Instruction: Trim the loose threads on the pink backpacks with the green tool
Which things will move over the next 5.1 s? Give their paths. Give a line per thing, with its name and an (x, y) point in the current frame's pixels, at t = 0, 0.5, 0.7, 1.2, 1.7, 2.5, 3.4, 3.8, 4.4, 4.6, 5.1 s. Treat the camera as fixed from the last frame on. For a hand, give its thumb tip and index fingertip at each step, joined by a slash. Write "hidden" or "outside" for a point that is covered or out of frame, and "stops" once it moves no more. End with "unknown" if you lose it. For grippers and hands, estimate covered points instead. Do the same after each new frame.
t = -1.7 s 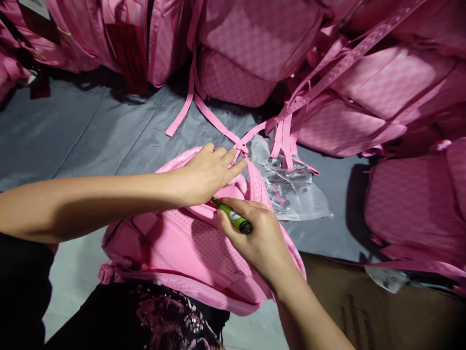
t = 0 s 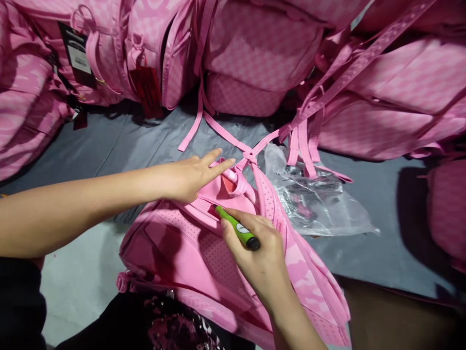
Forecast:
green pen-shaped tool: (237, 227) (240, 224) (239, 223) (222, 212) (279, 237) (337, 246) (351, 271) (362, 289) (340, 279) (267, 224) (221, 223)
pink backpack with mesh back panel: (222, 258) (225, 254) (225, 256) (221, 253) (203, 249) (205, 250) (201, 250) (219, 306) (205, 297) (207, 277) (204, 271)
small black card: hidden hidden hidden hidden hidden hidden hidden (335, 243) (275, 225) (234, 206) (209, 211)
left hand: (190, 187)/(234, 160) (194, 186)/(232, 160) (192, 187)/(230, 159) (192, 186)/(229, 160) (193, 185)/(227, 158) (198, 186)/(227, 158) (195, 188)/(225, 158) (280, 214)/(272, 192) (231, 229)/(234, 211) (192, 211)/(197, 202) (183, 212)/(173, 173)
right hand: (224, 220)/(220, 210) (228, 217)/(225, 207) (227, 216)/(224, 207) (214, 209)/(209, 202) (277, 228)/(267, 212) (336, 245)/(319, 226) (321, 240)/(310, 233) (372, 272)/(343, 237) (286, 243)/(279, 245) (257, 219)/(244, 209) (220, 218)/(219, 222)

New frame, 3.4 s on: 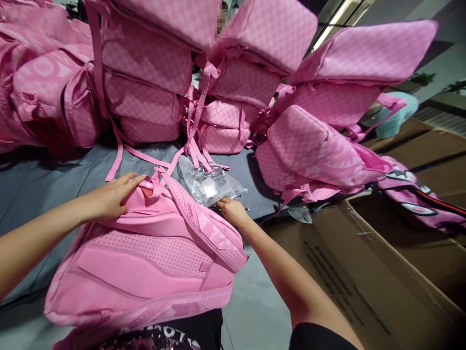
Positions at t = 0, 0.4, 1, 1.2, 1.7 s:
green pen-shaped tool: (227, 214) (224, 219) (196, 213) (174, 207) (154, 223)
pink backpack with mesh back panel: (146, 255) (148, 266) (139, 268) (148, 264) (141, 259)
small black card: hidden (210, 202) (169, 203) (154, 205) (142, 219)
left hand: (126, 206)/(143, 176) (160, 193)/(162, 186) (145, 215)/(145, 205) (124, 222)/(127, 214) (116, 227)/(97, 199)
right hand: (223, 208)/(218, 207) (224, 208)/(212, 197) (175, 209)/(176, 213) (168, 206)/(160, 205) (152, 220)/(153, 224)

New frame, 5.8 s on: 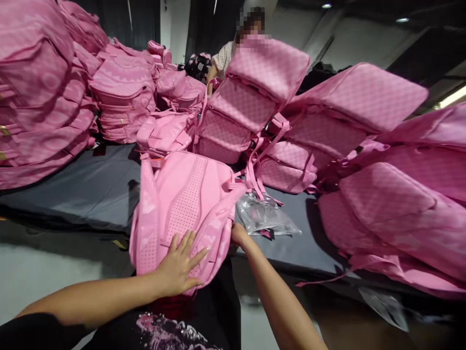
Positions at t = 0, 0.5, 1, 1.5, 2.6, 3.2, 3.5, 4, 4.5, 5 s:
green pen-shaped tool: hidden (229, 226) (234, 242) (227, 239) (240, 217) (239, 217) (238, 217) (243, 222) (263, 244) (247, 238)
pink backpack with mesh back panel: (186, 216) (194, 219) (197, 229) (188, 227) (187, 202) (189, 203) (190, 215) (190, 213) (215, 261) (221, 254)
left hand: (203, 284)/(210, 249) (197, 279)/(204, 256) (236, 222)/(231, 212) (217, 197)/(213, 187) (218, 212)/(213, 206) (218, 212)/(212, 205) (219, 211)/(214, 206) (213, 208)/(209, 203) (230, 234)/(226, 234) (224, 200)/(233, 189)
right hand: (229, 214)/(231, 216) (231, 226)/(228, 223) (229, 238)/(242, 226) (225, 233)/(232, 220) (226, 211)/(227, 212) (224, 211)/(225, 212) (224, 211)/(226, 212) (228, 215)/(231, 215) (248, 236)/(238, 226) (236, 233)/(235, 225)

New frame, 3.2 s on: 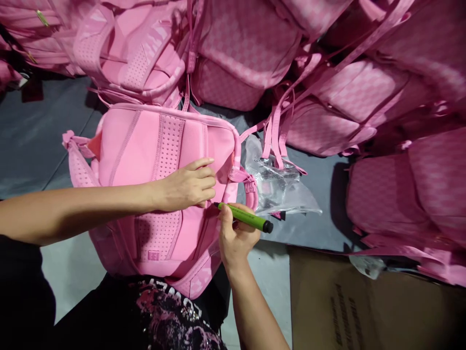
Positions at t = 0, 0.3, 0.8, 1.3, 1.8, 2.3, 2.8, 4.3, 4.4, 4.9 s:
green pen-shaped tool: (244, 217) (243, 216) (255, 247) (292, 315) (257, 275) (267, 261) (259, 229) (251, 228) (255, 230) (238, 224)
pink backpack with mesh back panel: (166, 190) (170, 209) (161, 223) (198, 311) (211, 271) (216, 266) (215, 254) (212, 254) (214, 256) (223, 260)
left hand: (211, 203)/(203, 192) (214, 204)/(206, 193) (201, 215)/(195, 204) (227, 280)/(221, 272) (224, 194)/(241, 173) (231, 203)/(277, 185) (230, 193)/(257, 171) (223, 195)/(250, 167) (212, 197)/(246, 159) (203, 191)/(248, 158)
right hand: (221, 204)/(224, 204) (222, 205)/(224, 203) (227, 235)/(232, 224) (260, 281)/(245, 271) (238, 258)/(238, 252) (248, 244)/(252, 232) (247, 229)/(238, 222) (239, 223)/(234, 216) (237, 224)/(231, 216) (226, 220)/(223, 206)

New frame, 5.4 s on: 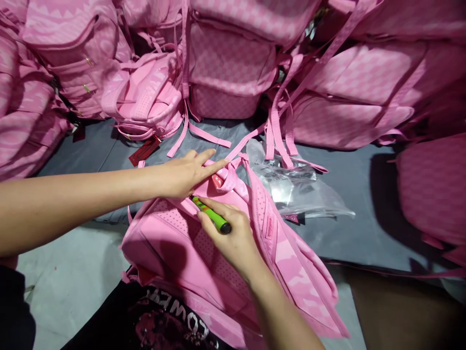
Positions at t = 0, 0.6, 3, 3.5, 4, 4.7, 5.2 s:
green pen-shaped tool: (212, 215) (213, 213) hidden hidden hidden (228, 208) hidden
pink backpack with mesh back panel: (215, 255) (215, 250) (171, 203) (174, 214) (178, 228) (170, 218) (175, 225)
left hand: (192, 184)/(227, 161) (189, 185)/(213, 152) (196, 188)/(213, 153) unknown

